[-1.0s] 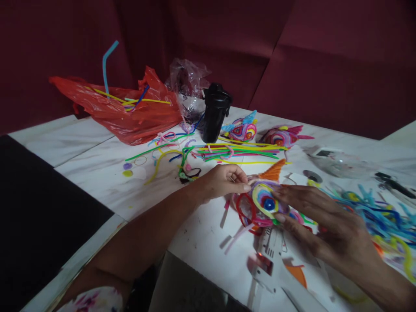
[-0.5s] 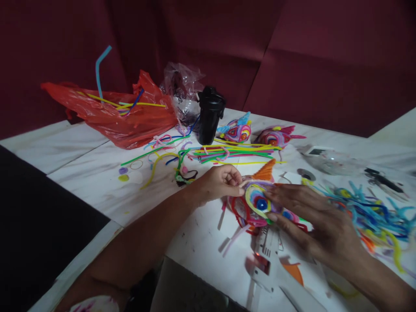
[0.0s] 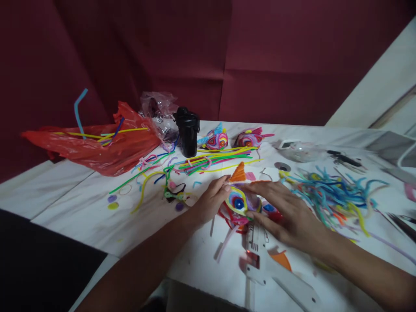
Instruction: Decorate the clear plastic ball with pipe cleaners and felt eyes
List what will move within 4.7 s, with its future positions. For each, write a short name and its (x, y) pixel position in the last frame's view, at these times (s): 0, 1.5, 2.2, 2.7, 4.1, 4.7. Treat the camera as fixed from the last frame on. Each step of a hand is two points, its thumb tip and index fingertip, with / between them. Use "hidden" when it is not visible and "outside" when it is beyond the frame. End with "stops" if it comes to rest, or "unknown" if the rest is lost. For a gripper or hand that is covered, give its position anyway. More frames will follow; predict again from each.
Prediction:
ball decorated with pipe cleaners, blue eyes and orange ears: (238, 204) (233, 197) (234, 198) stops
short pale pink pipe cleaner: (225, 242) (262, 210) (253, 208) hidden (299, 199) (306, 202)
right hand: (250, 213)/(244, 189) (251, 244)/(246, 249) (228, 240)/(225, 243) (273, 207)/(262, 213) (243, 200)/(237, 200) (245, 200)/(236, 198)

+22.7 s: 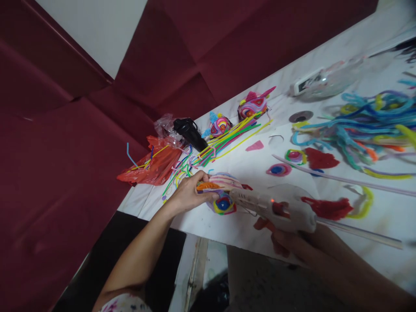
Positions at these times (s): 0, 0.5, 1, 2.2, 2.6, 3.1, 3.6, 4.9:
ball decorated with pipe cleaners, blue eyes and orange ears: (222, 196) (222, 196) (222, 193) (222, 193) (221, 194) (224, 191) (221, 191) (223, 186)
white hot glue gun: (278, 209) (281, 208) (297, 221) (272, 219) stops
left hand: (218, 196)/(206, 186) (219, 194)/(206, 186) (219, 190)/(206, 181) (226, 187)/(212, 177) (226, 188)/(212, 176) (228, 185)/(214, 175) (211, 173)/(216, 174) (219, 198)/(218, 172)
right hand: (270, 226)/(264, 235) (272, 227)/(261, 227) (319, 238)/(292, 216) (233, 182)/(236, 185) (223, 183)/(233, 182) (229, 182)/(236, 179) (225, 181)/(237, 175) (304, 157)/(297, 165)

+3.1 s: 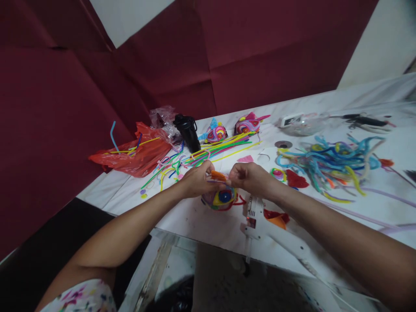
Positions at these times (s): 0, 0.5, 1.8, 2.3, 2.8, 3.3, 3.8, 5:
long lilac pipe cleaner: (344, 211) (344, 211) (344, 211) (315, 188) (297, 187) (272, 184) (232, 180) hidden
left hand: (227, 187)/(212, 176) (219, 171)/(216, 174) (214, 198)/(217, 174) (217, 198)/(215, 169) (222, 200)/(209, 164) (227, 199)/(205, 162) (231, 200)/(203, 165) (231, 201)/(215, 183)
right hand: (227, 184)/(233, 182) (225, 183)/(235, 179) (290, 175)/(283, 181) (296, 177)/(293, 183) unknown

